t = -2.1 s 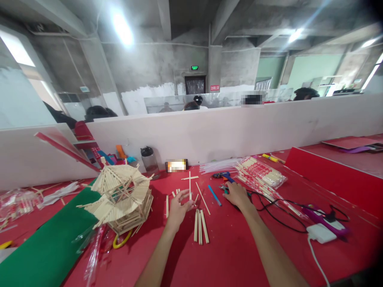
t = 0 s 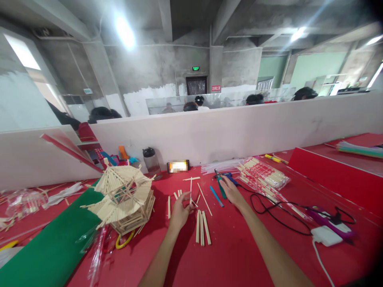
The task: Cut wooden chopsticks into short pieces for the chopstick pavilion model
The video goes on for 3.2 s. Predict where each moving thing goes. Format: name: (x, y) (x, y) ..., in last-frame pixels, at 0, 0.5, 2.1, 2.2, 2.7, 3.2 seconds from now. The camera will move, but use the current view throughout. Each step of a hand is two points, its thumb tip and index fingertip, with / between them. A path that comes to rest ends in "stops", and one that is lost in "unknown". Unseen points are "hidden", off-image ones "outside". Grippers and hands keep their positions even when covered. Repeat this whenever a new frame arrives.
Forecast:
green-handled cutting pliers: (221, 187) (219, 186) hidden (206, 202) stops

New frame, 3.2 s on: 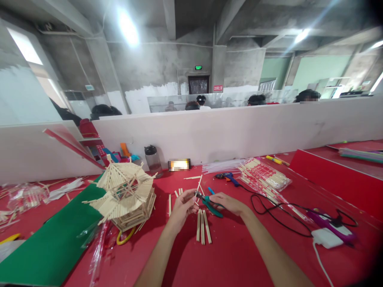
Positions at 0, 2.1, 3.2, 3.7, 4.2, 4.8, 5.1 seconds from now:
left hand: (197, 198)/(196, 191) (198, 199)/(196, 191) (197, 200)/(197, 190) (195, 197)/(194, 198) (193, 196)/(194, 201) stops

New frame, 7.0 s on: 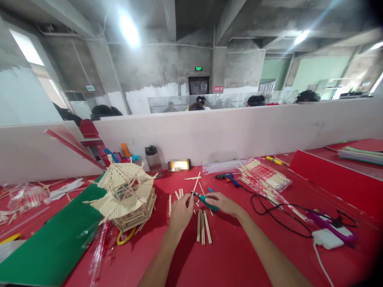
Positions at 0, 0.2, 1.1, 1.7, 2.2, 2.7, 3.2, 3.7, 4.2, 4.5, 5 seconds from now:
green-handled cutting pliers: (204, 199) (201, 200) (187, 207) (187, 207) (184, 206) (184, 206) (183, 206) (196, 199) (221, 192) (227, 190) (230, 192)
wooden chopstick: (196, 183) (196, 184) (196, 186) (197, 185) (196, 186) (195, 186) (196, 185) (189, 180) (192, 195) (195, 196) (195, 197)
left hand: (192, 198)/(195, 200) (192, 198)/(194, 203) (192, 200)/(194, 202) (193, 200)/(194, 201) (193, 200)/(195, 201) (193, 199)/(195, 202) (193, 200)/(194, 203) (185, 196)/(184, 196) (189, 205)/(187, 207) (192, 206)/(190, 208) (193, 209)/(191, 210)

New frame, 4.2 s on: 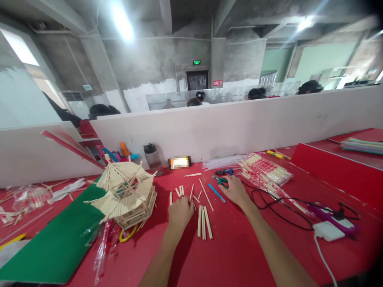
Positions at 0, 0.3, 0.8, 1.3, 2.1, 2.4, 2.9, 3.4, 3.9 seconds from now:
green-handled cutting pliers: (218, 190) (225, 187) (227, 191) stops
wooden chopstick: (191, 192) (195, 193) (195, 193) (196, 193) (198, 180) (197, 180) (202, 181) (199, 180) (203, 179)
left hand: (189, 202)/(187, 204) (192, 203)/(191, 205) (193, 205)/(192, 207) (193, 204)/(191, 205) (196, 195)/(196, 201) (196, 194)/(198, 201) (198, 199)/(203, 197) (201, 201)/(201, 196) (201, 201)/(201, 190)

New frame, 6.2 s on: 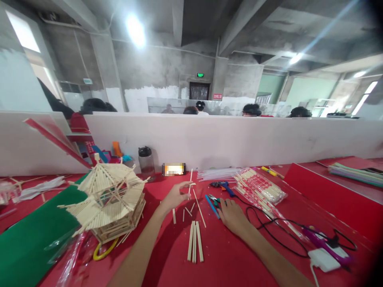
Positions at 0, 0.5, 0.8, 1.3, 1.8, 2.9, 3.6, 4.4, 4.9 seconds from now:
green-handled cutting pliers: (217, 203) (203, 190) (200, 190) (202, 189) (199, 191) stops
wooden chopstick: (191, 182) (184, 177) (187, 179) (188, 180) stops
left hand: (191, 195)/(193, 182) (185, 189)/(186, 177) (189, 191)/(190, 180) (192, 191)/(192, 180) stops
right hand: (220, 210)/(221, 202) (205, 191)/(202, 192) (202, 190)/(198, 190) (205, 189)/(200, 189) (204, 190)/(198, 191) (204, 195)/(198, 191) stops

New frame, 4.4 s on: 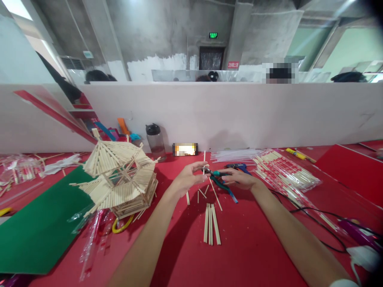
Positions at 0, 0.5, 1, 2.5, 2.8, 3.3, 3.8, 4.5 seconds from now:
green-handled cutting pliers: (217, 176) (217, 176) (217, 176) (217, 188) (217, 187) (215, 186) (226, 178) (255, 188)
wooden chopstick: (205, 163) (204, 164) (205, 163) (215, 166) (215, 165) (213, 164) (216, 168) (220, 175)
left hand: (210, 177)/(209, 163) (209, 177)/(209, 164) (210, 177)/(209, 164) (213, 171)/(214, 177) (212, 170)/(213, 178) (210, 170)/(210, 178) unknown
right hand: (222, 179)/(214, 175) (222, 179)/(214, 174) (222, 179)/(214, 174) (214, 190)/(212, 185) (213, 190)/(213, 188) (212, 189)/(213, 187) (223, 182)/(227, 181) (223, 179)/(221, 178)

